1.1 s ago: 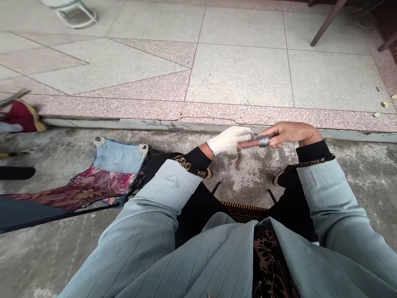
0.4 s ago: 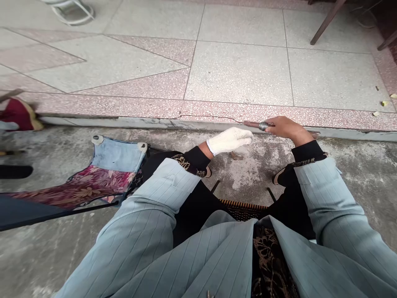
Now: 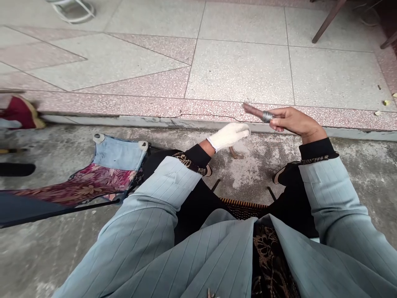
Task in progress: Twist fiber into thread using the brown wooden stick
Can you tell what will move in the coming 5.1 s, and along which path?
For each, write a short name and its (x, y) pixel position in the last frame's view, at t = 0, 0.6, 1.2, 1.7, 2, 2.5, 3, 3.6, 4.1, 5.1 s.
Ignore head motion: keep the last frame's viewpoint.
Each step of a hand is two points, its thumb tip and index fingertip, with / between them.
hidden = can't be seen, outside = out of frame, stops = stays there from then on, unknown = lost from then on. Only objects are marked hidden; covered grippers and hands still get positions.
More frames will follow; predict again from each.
brown wooden stick wound with gray thread: (269, 118) (261, 150) (261, 124) (265, 130) (264, 116) (255, 153) (269, 112) (260, 145) (265, 114) (266, 115)
left hand: (249, 133)/(248, 138) (250, 135)/(249, 139) (256, 145)/(254, 150) (252, 136)/(252, 140) (255, 141)/(252, 147) (252, 145)/(250, 149) (257, 139)/(255, 145) (251, 144)/(247, 148) (256, 141)/(254, 146) (255, 146)/(253, 151)
right hand: (268, 125)/(260, 121) (266, 155)/(255, 154) (261, 129)/(258, 128) (265, 136)/(256, 136) (261, 119)/(262, 121) (257, 157)/(258, 157) (267, 116)/(268, 119) (261, 149)/(263, 151) (264, 117)/(266, 120) (265, 120)/(267, 123)

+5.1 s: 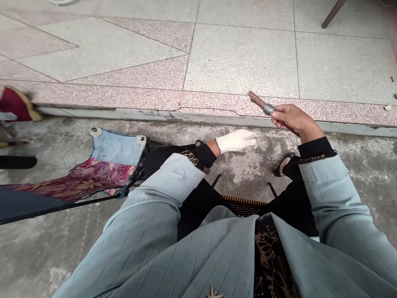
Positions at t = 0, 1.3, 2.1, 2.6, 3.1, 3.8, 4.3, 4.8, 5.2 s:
brown wooden stick wound with gray thread: (270, 110) (264, 139) (266, 119) (276, 110) (265, 150) (274, 119) (275, 131) (270, 132) (274, 122)
left hand: (257, 142)/(255, 147) (254, 142)/(251, 146) (256, 141)/(251, 145) (254, 132)/(251, 137) (250, 141)/(248, 142) (257, 148)/(255, 150) unknown
right hand: (268, 115)/(270, 118) (265, 144)/(266, 145) (266, 124)/(265, 124) (278, 117)/(270, 117) (268, 154)/(263, 153) (273, 126)/(273, 127) (277, 140)/(267, 138) (272, 137)/(270, 136) (274, 131)/(267, 131)

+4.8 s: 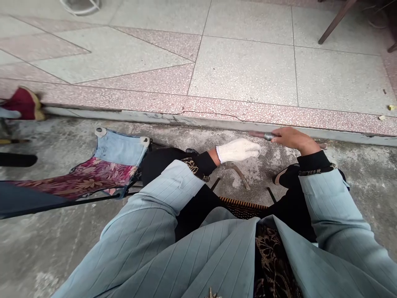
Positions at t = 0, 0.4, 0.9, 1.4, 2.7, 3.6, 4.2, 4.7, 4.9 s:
brown wooden stick wound with gray thread: (270, 137) (274, 126) (273, 123) (265, 156) (267, 133) (269, 121) (281, 122) (272, 129) (270, 138)
left hand: (258, 152)/(256, 155) (257, 145)/(255, 149) (256, 147)/(253, 151) (256, 144)/(254, 148) (259, 153)/(255, 157) (261, 148)/(258, 155) (257, 140)/(255, 145) (257, 152)/(254, 156) (257, 151)/(253, 155)
right hand: (271, 142)/(270, 141) (273, 135)/(267, 135) (272, 129)/(271, 131) (270, 159)/(259, 155) (267, 137)/(266, 134) (267, 127)/(264, 123) (280, 130)/(271, 127) (273, 134)/(272, 132) (272, 143)/(271, 142)

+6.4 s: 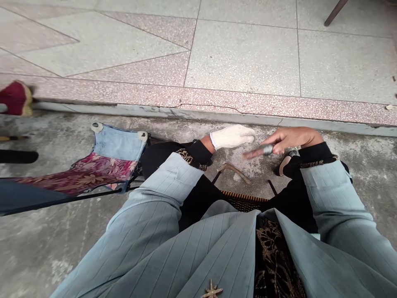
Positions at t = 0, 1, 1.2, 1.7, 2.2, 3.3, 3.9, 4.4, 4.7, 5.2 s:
brown wooden stick wound with gray thread: (269, 150) (271, 130) (279, 106) (265, 142) (272, 114) (268, 114) (266, 142) (265, 125) (263, 150) (269, 115)
left hand: (255, 140)/(253, 143) (257, 138)/(255, 142) (259, 132)/(260, 139) (255, 144)/(253, 145) (257, 139)/(256, 143) (258, 144)/(257, 148) (254, 135)/(252, 139) (257, 147)/(256, 149) (254, 141)/(253, 143) (258, 146)/(256, 150)
right hand: (274, 151)/(263, 149) (273, 137)/(265, 137) (280, 111)/(278, 114) (268, 146)/(268, 146) (274, 120)/(275, 123) (266, 118)/(266, 120) (269, 147)/(261, 146) (265, 130)/(266, 129) (267, 152)/(263, 153) (266, 122)/(266, 123)

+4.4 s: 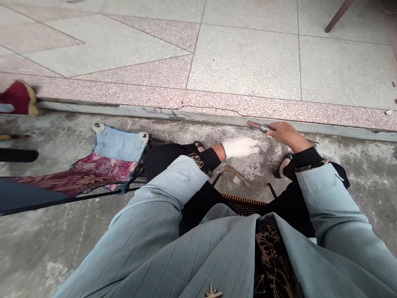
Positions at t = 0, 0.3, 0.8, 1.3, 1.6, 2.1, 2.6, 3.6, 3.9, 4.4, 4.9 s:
brown wooden stick wound with gray thread: (266, 128) (264, 153) (270, 119) (262, 158) (272, 122) (267, 123) (267, 125) (272, 117) (274, 113) (262, 153) (279, 110)
right hand: (266, 133)/(267, 132) (268, 155)/(264, 156) (268, 125)/(268, 126) (266, 162)/(264, 162) (273, 131)/(269, 132) (267, 128)/(266, 127) (268, 133)/(262, 134) (272, 124)/(271, 126) (269, 119)/(271, 121) (268, 154)/(263, 154) (273, 113)/(273, 115)

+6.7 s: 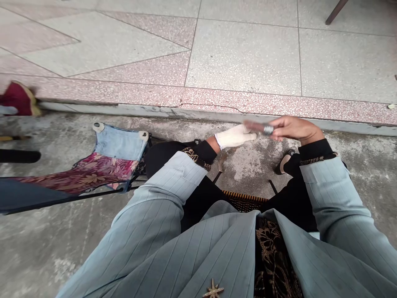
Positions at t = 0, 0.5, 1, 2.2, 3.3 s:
brown wooden stick wound with gray thread: (269, 130) (266, 120) (261, 149) (262, 149) (260, 154)
left hand: (257, 138)/(257, 141) (257, 145)/(255, 147) (254, 133)/(253, 136) (255, 146)/(253, 148) (255, 147)/(254, 149)
right hand: (271, 135)/(265, 136) (266, 126)/(267, 125) (267, 154)/(260, 154) (266, 155)/(262, 155) (264, 158)/(264, 158)

